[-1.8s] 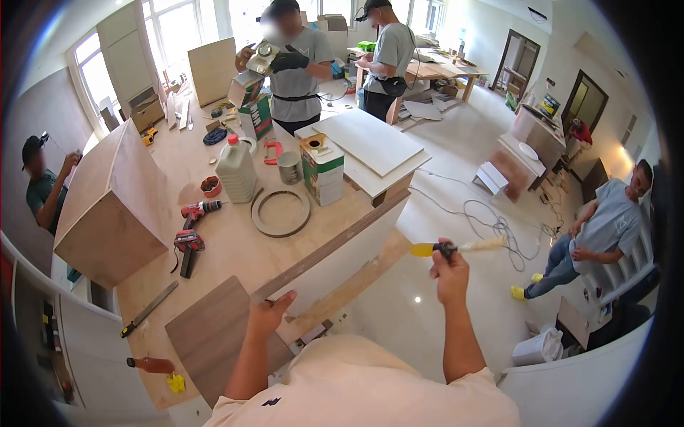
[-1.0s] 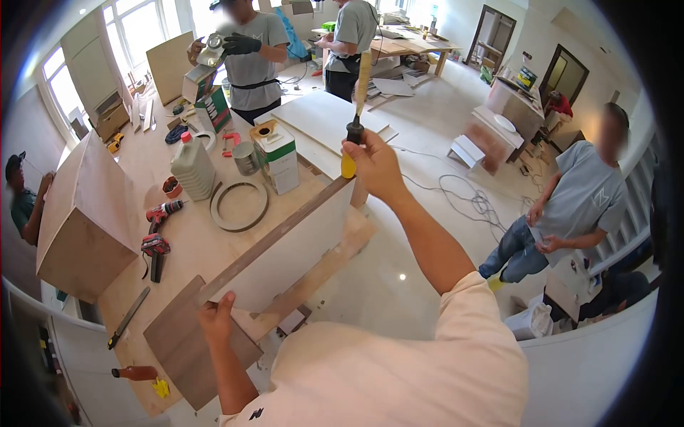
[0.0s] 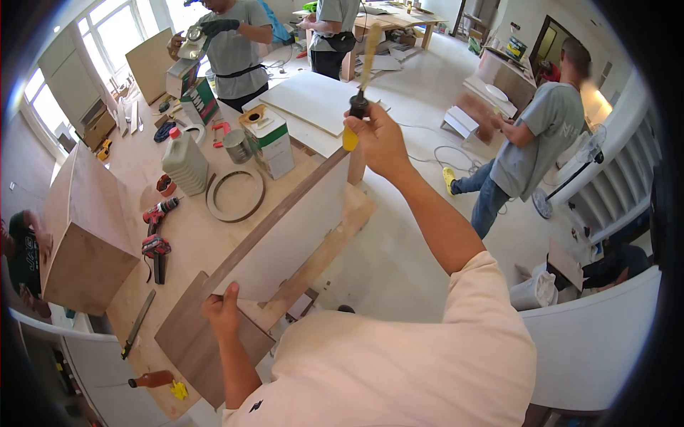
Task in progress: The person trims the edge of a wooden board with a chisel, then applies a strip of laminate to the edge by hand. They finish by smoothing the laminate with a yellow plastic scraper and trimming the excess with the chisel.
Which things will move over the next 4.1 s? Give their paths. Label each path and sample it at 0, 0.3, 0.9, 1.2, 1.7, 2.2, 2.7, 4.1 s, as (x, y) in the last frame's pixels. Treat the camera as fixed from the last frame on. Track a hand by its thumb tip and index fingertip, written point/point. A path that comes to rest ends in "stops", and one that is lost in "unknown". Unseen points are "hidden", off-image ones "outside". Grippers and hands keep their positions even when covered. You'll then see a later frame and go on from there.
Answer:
yellow-handled chisel: (360, 96) (331, 124) (193, 220) (175, 252) (155, 260) (161, 261) (163, 243) (278, 306)
white board with two hinge holes: (291, 237) (281, 243) (250, 267) (245, 272) (256, 230) (258, 227) (270, 224) (250, 254)
right hand: (351, 119)/(353, 109) (317, 143)/(319, 134) (193, 252)/(188, 236) (180, 284)/(172, 268) (169, 289)/(161, 272) (170, 290)/(163, 274) (170, 278)/(163, 261) (281, 308)/(263, 264)

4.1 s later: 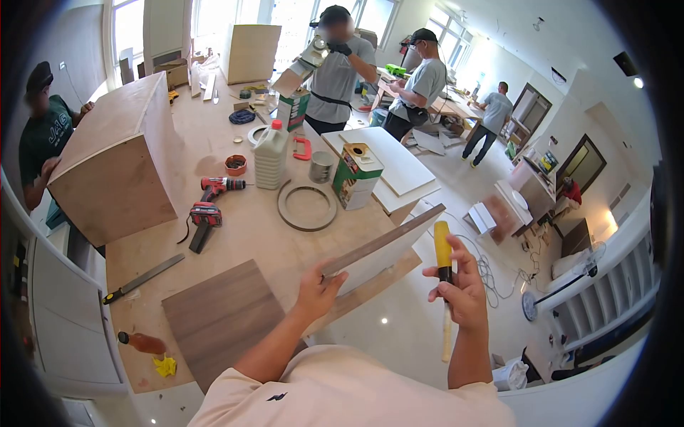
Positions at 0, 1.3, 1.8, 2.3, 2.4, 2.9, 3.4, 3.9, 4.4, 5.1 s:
yellow-handled chisel: (446, 283) (364, 266) (351, 269) (350, 266) (387, 242) (348, 269) (390, 236) (352, 268) (338, 283) (468, 227)
right hand: (444, 286)/(449, 252) (360, 275)/(360, 249) (348, 286)/(349, 252) (354, 281)/(354, 252) (387, 254)/(389, 230) (352, 283)/(350, 253) (389, 248)/(392, 232) (360, 277)/(359, 250) (345, 297)/(343, 261) (467, 220)/(469, 211)

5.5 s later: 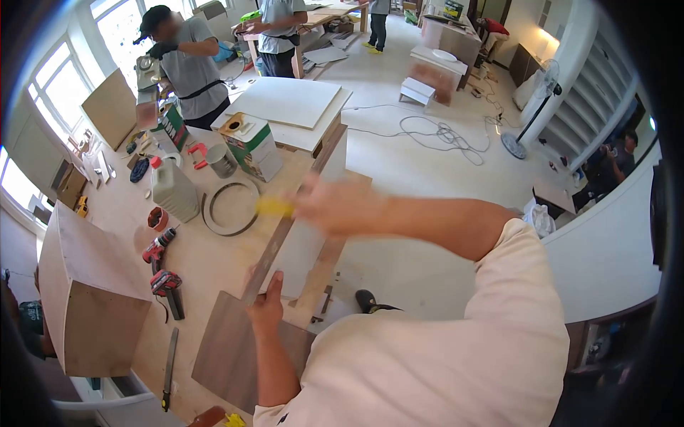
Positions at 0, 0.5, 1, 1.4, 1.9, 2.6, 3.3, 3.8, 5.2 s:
yellow-handled chisel: (286, 208) (269, 267) (399, 152) (367, 167) (347, 163) (374, 194) (336, 186) (336, 188) (264, 311)
white board with two hinge holes: (305, 233) (318, 203) (309, 219) (297, 227) (295, 224) (332, 249) (313, 237) (312, 236) (297, 257)
left hand: (278, 274)/(267, 266) (275, 274)/(264, 269) (275, 275)/(257, 273) (290, 291)/(284, 289) (291, 288)/(285, 287) (299, 291)/(298, 291) (294, 277)/(289, 287) (301, 272)/(287, 285) (391, 425)/outside
right hand: (305, 218)/(282, 198) (314, 250)/(275, 238) (384, 148)/(386, 148) (354, 155)/(351, 157) (334, 150)/(334, 154) (357, 182)/(359, 185) (321, 188)/(325, 189) (323, 192)/(326, 191) (242, 369)/(249, 367)

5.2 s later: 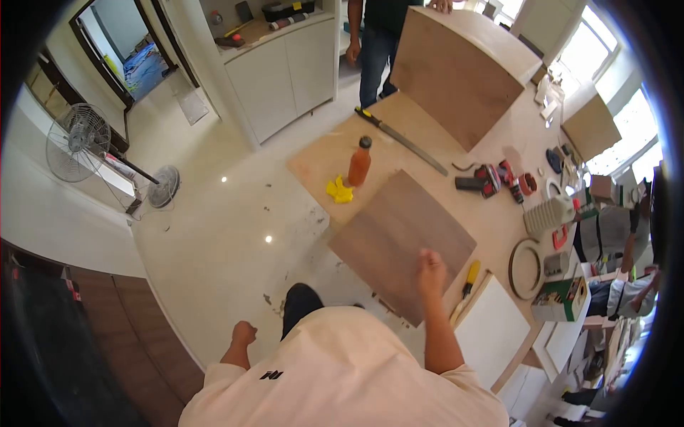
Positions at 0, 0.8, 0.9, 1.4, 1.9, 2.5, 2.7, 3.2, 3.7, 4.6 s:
brown laminate edge strip: hidden outside outside outside outside outside outside (200, 66) (154, 204) (309, 356)
left hand: (256, 330)/(249, 331) (158, 128)/(181, 118) (182, 110)/(185, 94) (186, 164)/(185, 168) (196, 152)/(196, 154) (193, 136)/(193, 139) (199, 127)/(200, 130) (208, 102)/(215, 102) (169, 219)/(181, 230) (346, 304)/(364, 303)
right hand: (423, 251)/(419, 256) (212, 137)/(219, 131) (222, 113)/(221, 126) outside outside outside outside (199, 97)/(209, 98) (146, 221)/(154, 228) (298, 390)/(306, 400)

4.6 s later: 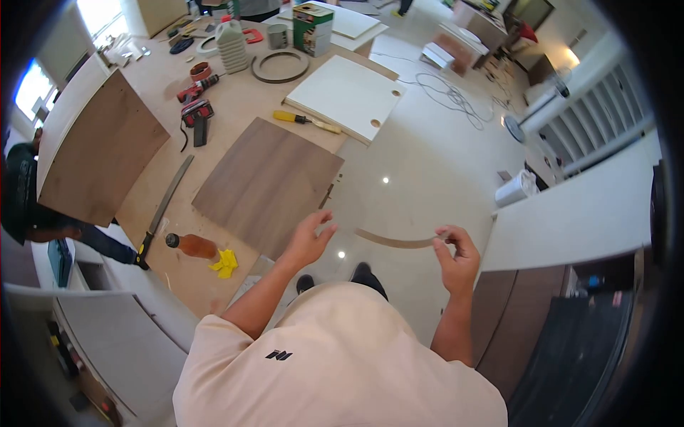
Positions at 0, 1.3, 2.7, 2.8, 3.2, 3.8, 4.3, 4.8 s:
brown laminate edge strip: (400, 243) (355, 213) (323, 301) (327, 294) (340, 250) (348, 209) (343, 216) (355, 172)
left hand: (336, 229)/(330, 213) (352, 242)/(336, 229) (324, 300)/(313, 301) (327, 292)/(316, 292) (345, 258)/(333, 258) (350, 221)/(339, 219) (346, 223)/(335, 221) (315, 264)/(308, 265)
right hand: (436, 242)/(443, 232) (351, 192)/(346, 191) (334, 182)/(325, 173) (339, 174)/(330, 164) (347, 156)/(339, 151) (355, 164)/(345, 158) (350, 181)/(339, 178) (349, 166)/(347, 167)

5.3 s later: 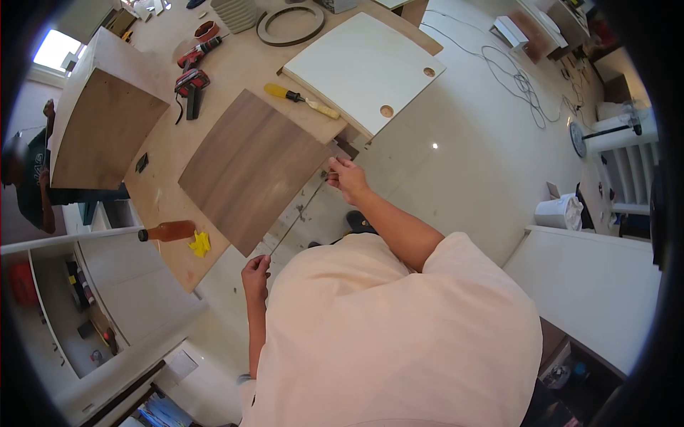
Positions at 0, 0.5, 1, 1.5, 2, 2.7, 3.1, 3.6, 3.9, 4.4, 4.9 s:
brown laminate edge strip: (298, 215) (293, 210) (292, 210) (291, 210) (288, 209) (286, 212) (283, 215) (279, 218) (277, 218) (274, 222) (271, 226)
left hand: (269, 257)/(267, 257) (264, 254)/(262, 255) (263, 253)/(262, 256) (261, 254)/(260, 257) (258, 254)/(253, 258) (255, 252)/(252, 255) (255, 251)/(253, 255) (255, 251)/(252, 254) (255, 251)/(251, 254) (253, 253)/(250, 254) (249, 256)/(248, 255)
right hand: (330, 159)/(328, 161) (326, 155)/(323, 156) (325, 155)/(323, 157) (324, 154)/(322, 157) (323, 154)/(322, 157) (318, 160)/(320, 162) (314, 163)/(316, 166) (304, 175)/(307, 176) (293, 187)/(297, 188) (283, 200)/(288, 201) (273, 212)/(279, 212)

